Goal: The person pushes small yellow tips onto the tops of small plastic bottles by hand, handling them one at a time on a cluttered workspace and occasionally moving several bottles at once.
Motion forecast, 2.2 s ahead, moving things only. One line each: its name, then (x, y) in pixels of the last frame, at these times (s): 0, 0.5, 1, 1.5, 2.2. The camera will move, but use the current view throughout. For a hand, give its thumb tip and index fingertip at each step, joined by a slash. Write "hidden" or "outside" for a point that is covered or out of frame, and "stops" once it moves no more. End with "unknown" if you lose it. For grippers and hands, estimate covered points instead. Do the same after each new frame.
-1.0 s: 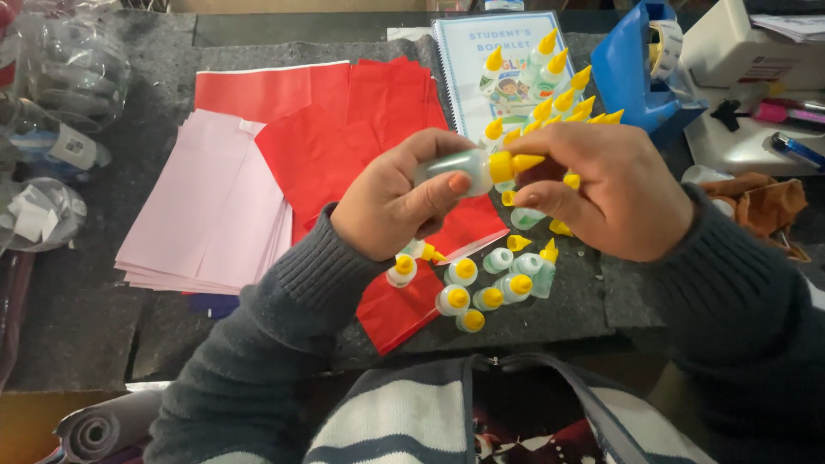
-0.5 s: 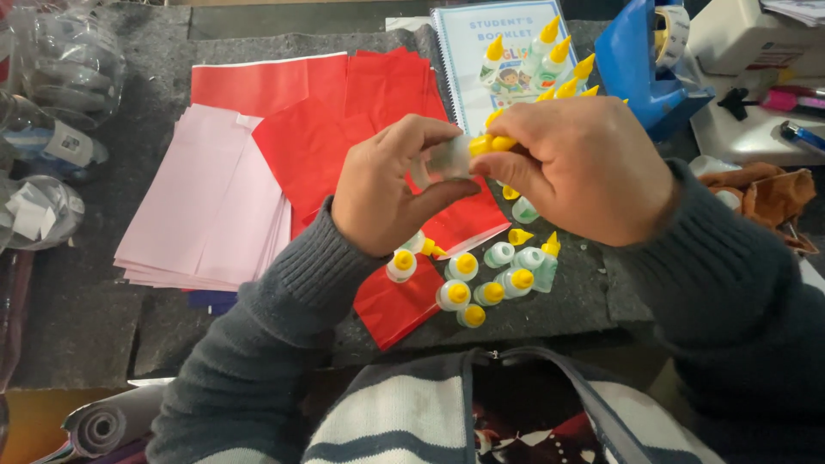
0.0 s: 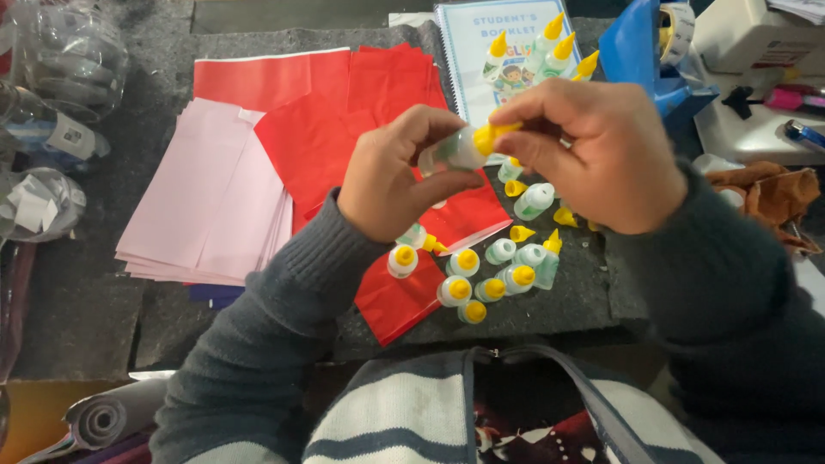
small clear plastic bottle with yellow tip: (464, 147) (465, 144) (420, 127) (426, 156) (426, 160)
left hand: (478, 185)/(460, 130) (480, 186)/(460, 127) (429, 152)/(419, 117) (431, 173)/(426, 140) (424, 176)/(415, 140)
right hand: (505, 143)/(501, 121) (503, 155)/(514, 145) (568, 208)/(581, 201) (567, 210)/(583, 210) (577, 229)/(585, 220)

